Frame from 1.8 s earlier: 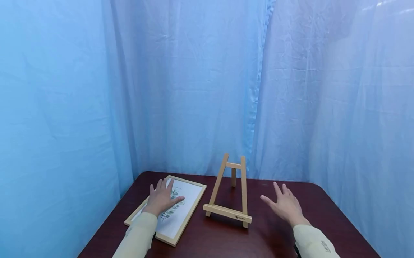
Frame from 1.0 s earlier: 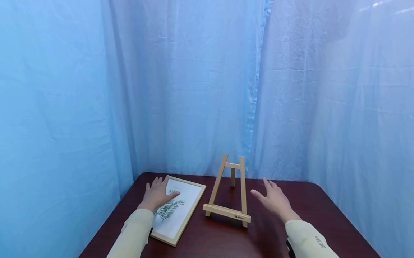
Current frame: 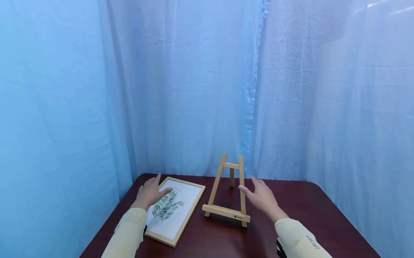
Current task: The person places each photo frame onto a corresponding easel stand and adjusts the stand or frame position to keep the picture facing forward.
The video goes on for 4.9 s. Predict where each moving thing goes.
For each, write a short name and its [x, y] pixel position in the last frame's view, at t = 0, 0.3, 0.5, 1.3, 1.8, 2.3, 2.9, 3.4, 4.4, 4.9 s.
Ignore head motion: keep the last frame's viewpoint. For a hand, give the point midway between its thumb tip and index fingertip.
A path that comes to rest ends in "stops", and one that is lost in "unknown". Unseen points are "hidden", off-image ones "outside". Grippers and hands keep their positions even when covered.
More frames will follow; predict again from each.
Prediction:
left hand: [169, 180] [166, 180] [165, 180] [160, 181] [158, 183] [155, 185] [151, 188] [148, 193] [148, 197] [147, 200]
right hand: [249, 180] [245, 180] [242, 180] [227, 183] [214, 188] [204, 196] [193, 207] [191, 212] [191, 218] [190, 219]

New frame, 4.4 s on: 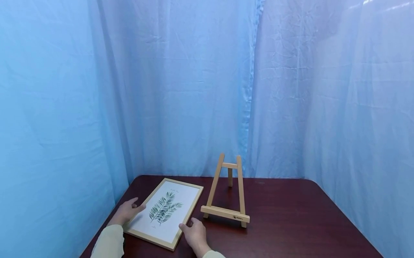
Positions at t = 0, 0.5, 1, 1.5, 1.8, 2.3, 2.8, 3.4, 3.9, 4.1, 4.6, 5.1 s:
wooden photo frame with leaf print: [165, 211] [165, 211] [165, 211] [165, 211] [165, 212] [165, 211] [165, 211] [166, 208] [167, 200] [167, 196] [168, 188] [170, 179]
left hand: [145, 200] [143, 202] [143, 205] [142, 210] [141, 212] [143, 215] [142, 214] [143, 211] [144, 204] [144, 201] [145, 195] [147, 188]
right hand: [190, 220] [188, 221] [187, 223] [188, 226] [191, 227] [193, 230] unknown

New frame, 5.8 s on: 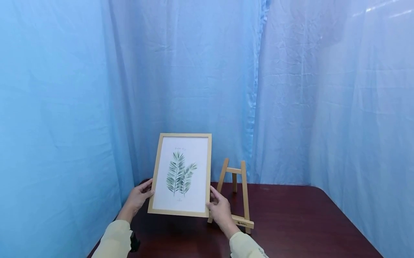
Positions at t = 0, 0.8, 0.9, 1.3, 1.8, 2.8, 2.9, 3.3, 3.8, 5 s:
wooden photo frame with leaf print: [181, 174] [188, 166] [189, 165] [193, 163] [201, 162] [218, 164] [219, 163] [224, 165] [228, 168] [231, 176]
left hand: [158, 184] [163, 176] [164, 176] [168, 174] [176, 172] [192, 172] [193, 172] [198, 173] [202, 175] [206, 181]
right hand: [212, 194] [219, 186] [220, 186] [224, 185] [232, 184] [249, 187] [250, 187] [255, 189] [258, 191] [260, 199]

